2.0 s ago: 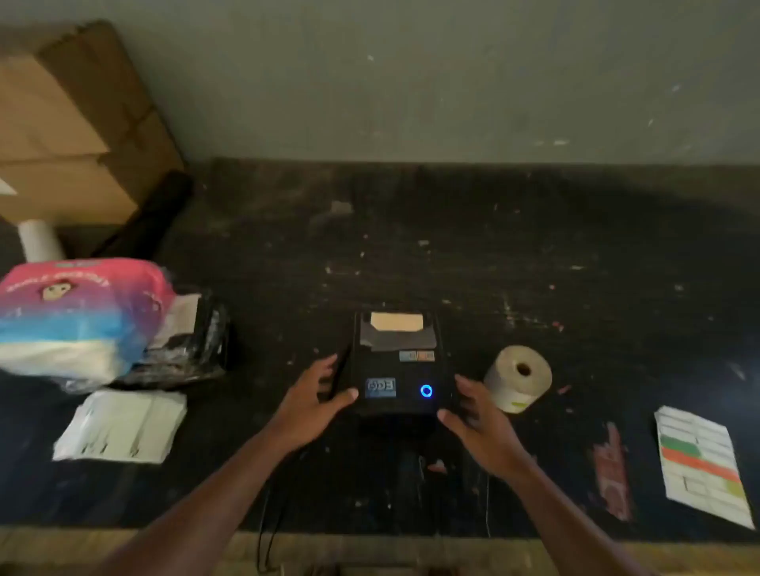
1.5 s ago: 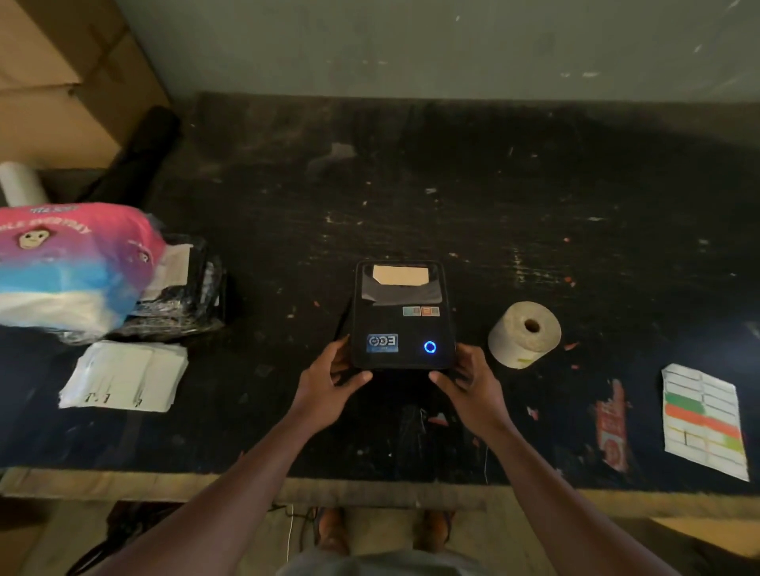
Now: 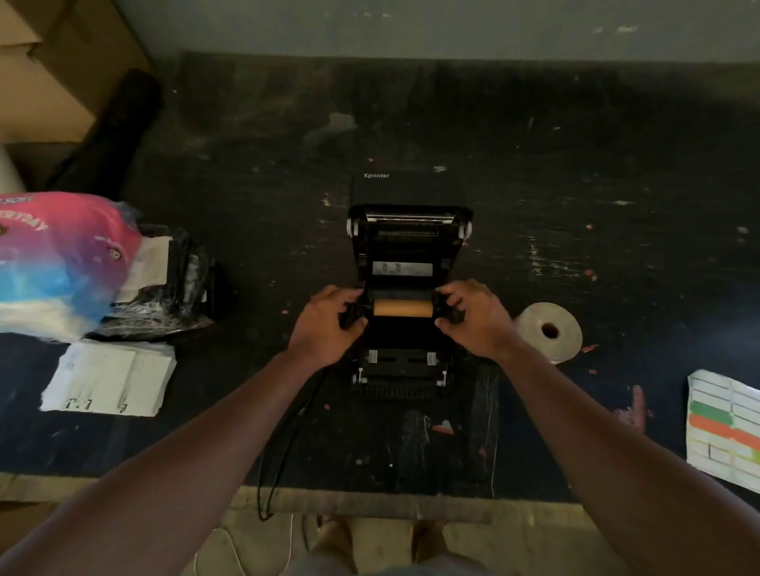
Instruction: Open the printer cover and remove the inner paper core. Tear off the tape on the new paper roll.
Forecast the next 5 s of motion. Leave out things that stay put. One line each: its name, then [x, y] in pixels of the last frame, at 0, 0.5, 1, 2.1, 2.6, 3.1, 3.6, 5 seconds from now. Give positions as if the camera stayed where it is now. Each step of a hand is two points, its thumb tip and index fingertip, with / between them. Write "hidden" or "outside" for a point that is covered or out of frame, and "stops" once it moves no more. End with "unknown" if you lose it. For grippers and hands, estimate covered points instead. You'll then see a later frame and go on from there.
brown cardboard core: [403, 308] [408, 290] [458, 387] [621, 471] [600, 452] [573, 444] [560, 436] [560, 436]
white paper roll: [546, 334] [546, 334] [546, 334] [546, 334] [546, 334] [544, 337] [555, 338] [522, 362]
black roll spindle: [403, 308] [407, 290] [453, 386] [514, 412] [518, 423] stops
yellow-green tape piece: [538, 368] [538, 368] [538, 368] [538, 368] [538, 368] [549, 357] [562, 345] [534, 361]
left hand: [362, 323]/[361, 294] [369, 293]/[372, 277] [419, 373]/[416, 362] [498, 383]/[495, 370] [514, 378]/[508, 363] [554, 367]/[538, 332] [561, 324]/[535, 323] [527, 340]/[493, 338]
right hand: [438, 325]/[438, 293] [440, 289]/[441, 281] [528, 403]/[526, 400] [636, 496]/[637, 486] [616, 476]/[611, 463] [581, 464]/[592, 452] [589, 408]/[602, 394] [547, 377]/[550, 358]

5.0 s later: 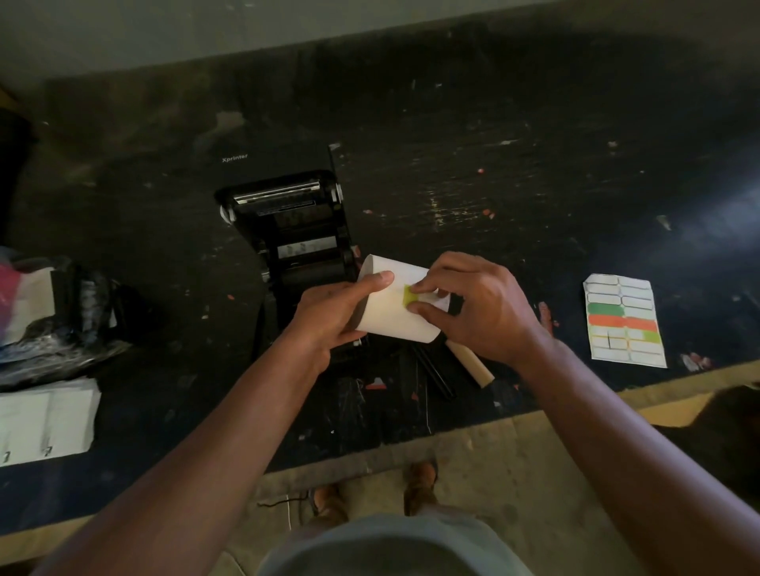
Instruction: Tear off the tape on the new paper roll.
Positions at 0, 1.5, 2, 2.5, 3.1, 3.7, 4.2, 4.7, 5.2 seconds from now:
white paper roll: [401, 299] [399, 287] [404, 285] [405, 284] [404, 284] [402, 280] stops
yellow-green tape piece: [410, 296] [399, 284] [412, 289] stops
left hand: [391, 276]/[376, 285] [374, 273]/[370, 278] [391, 286]/[383, 297] [399, 286]/[389, 293] stops
right hand: [416, 305]/[419, 288] [421, 296]/[440, 248] [427, 295]/[450, 254] [423, 291]/[453, 255] [412, 290]/[452, 251] [419, 301]/[429, 272] [418, 299]/[429, 280] stops

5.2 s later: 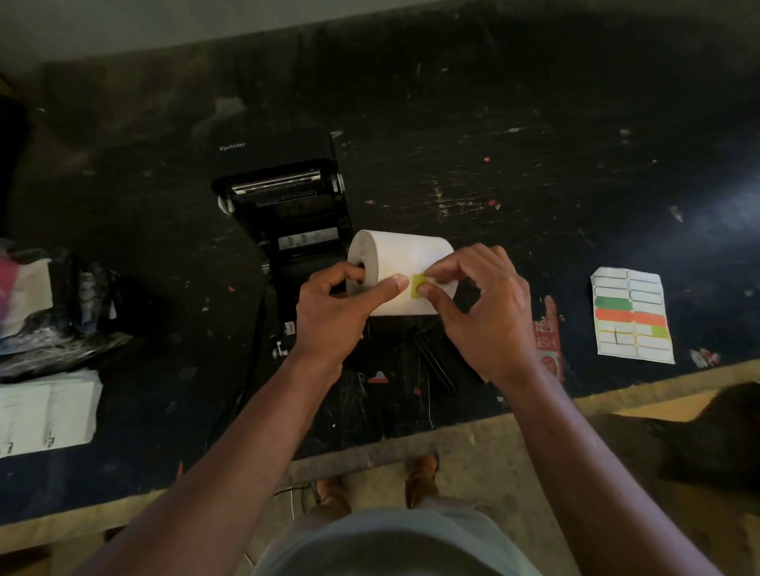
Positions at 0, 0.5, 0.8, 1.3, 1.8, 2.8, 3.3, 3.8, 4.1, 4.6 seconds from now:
white paper roll: [401, 273] [404, 276] [401, 279] [399, 281] [401, 270] [398, 255] [403, 254] [394, 245] [396, 243] [400, 247]
yellow-green tape piece: [418, 285] [415, 274] [412, 273] [411, 272] [412, 263] [412, 260] [423, 267] [418, 269] [421, 269] [426, 275]
left hand: [403, 277]/[382, 282] [395, 264]/[383, 277] [394, 265]/[379, 272] [392, 264]/[373, 274] [392, 260]/[383, 269] [392, 268]/[382, 277] [398, 268]/[381, 272] [394, 274]/[365, 269] [394, 274]/[365, 270] [399, 278]/[370, 272]
right hand: [427, 292]/[435, 278] [423, 291]/[428, 266] [421, 279]/[421, 272] [420, 276]/[421, 274] [436, 268]/[442, 254] [509, 249]/[477, 279] [429, 273]/[439, 258] [429, 269]/[436, 257] [434, 269]/[439, 259] [439, 275]/[443, 268]

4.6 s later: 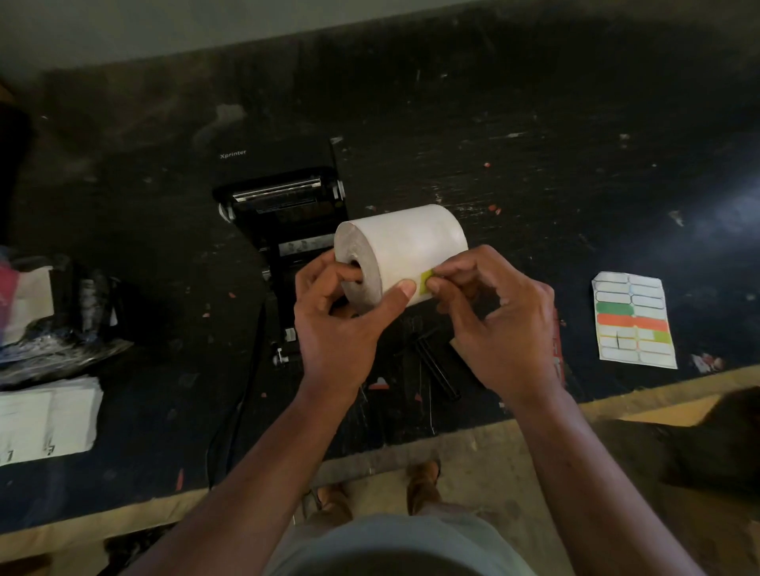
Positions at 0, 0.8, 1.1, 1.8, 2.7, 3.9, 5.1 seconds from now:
white paper roll: [400, 255] [405, 258] [405, 257] [408, 262] [410, 261] [416, 245] [412, 247]
yellow-green tape piece: [426, 283] [431, 285] [432, 285] [435, 287] [439, 285] [442, 269] [444, 270]
left hand: [400, 286]/[371, 280] [403, 290]/[373, 283] [405, 290]/[375, 283] [410, 293]/[375, 285] [412, 290]/[380, 283] [422, 278]/[389, 276] [414, 283]/[386, 276]
right hand: [440, 282]/[443, 276] [441, 286]/[449, 276] [440, 285]/[446, 278] [449, 288]/[452, 278] [452, 286]/[457, 274] [455, 273]/[466, 249] [448, 276]/[462, 266]

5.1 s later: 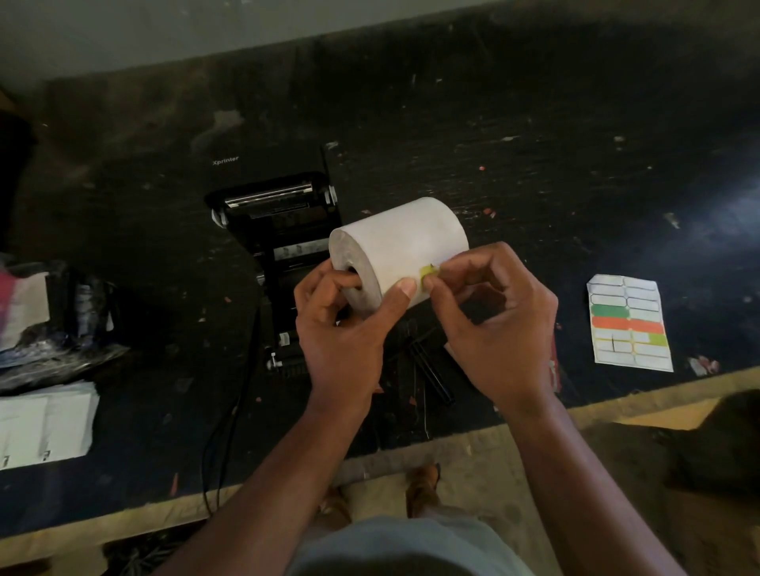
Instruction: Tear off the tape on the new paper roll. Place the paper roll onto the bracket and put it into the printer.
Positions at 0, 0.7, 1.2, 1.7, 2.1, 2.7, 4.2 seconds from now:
white paper roll: [399, 252] [403, 255] [416, 265] [388, 280] [366, 289] [321, 307] [406, 291]
black roll spindle: [430, 372] [430, 372] [430, 372] [430, 372] [430, 372] [423, 372] [420, 290]
yellow-green tape piece: [429, 274] [431, 283] [460, 336] [476, 366] [468, 367] stops
left hand: [401, 287]/[373, 280] [407, 288]/[373, 282] [404, 278]/[391, 288] [374, 293]/[364, 295] [354, 295]/[344, 301] [295, 321]/[294, 297] [380, 306]/[367, 288]
right hand: [434, 281]/[448, 271] [440, 279]/[447, 273] [455, 298]/[463, 293] [478, 365]/[481, 367] [471, 365]/[480, 346] [418, 337]/[404, 335] [469, 295]/[465, 277]

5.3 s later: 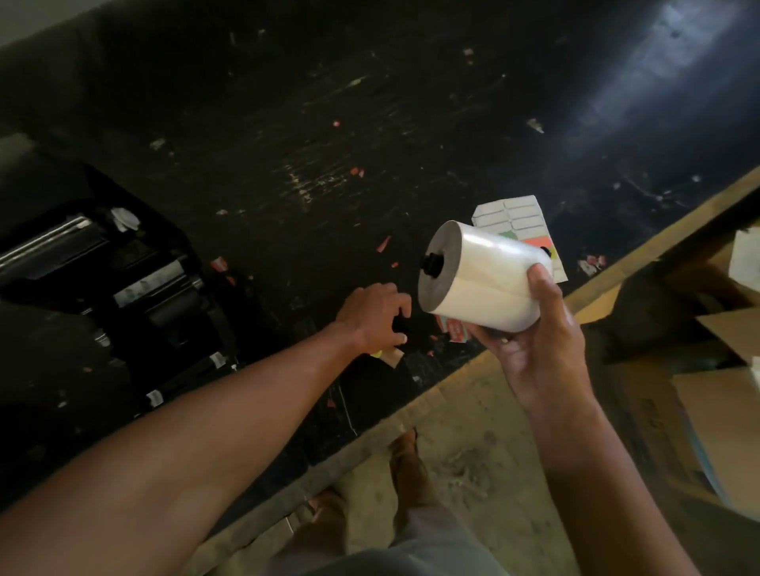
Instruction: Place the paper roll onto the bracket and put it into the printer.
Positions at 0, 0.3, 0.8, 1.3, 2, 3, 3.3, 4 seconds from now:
white paper roll: [484, 278] [488, 286] [499, 307] [356, 306] [193, 367] [64, 411] [122, 336] [147, 325]
black roll spindle: [484, 265] [488, 274] [500, 299] [353, 304] [181, 373] [43, 418] [108, 342] [138, 329]
black spindle side guide: [407, 321] [407, 321] [408, 278] [274, 324] [119, 407] outside [51, 374] [91, 356]
left hand: [408, 335]/[408, 317] [407, 323]/[409, 297] [410, 283]/[408, 263] [272, 320]/[286, 293] [125, 408]/[135, 376] [33, 461]/[29, 424] [94, 384]/[64, 353] [126, 366]/[100, 347]
right hand: [522, 273]/[520, 270] [526, 285]/[524, 284] [534, 304]/[532, 300] [380, 290]/[390, 283] [192, 350]/[243, 324] [74, 410]/[106, 354] [153, 345]/[172, 303] [176, 326]/[188, 294]

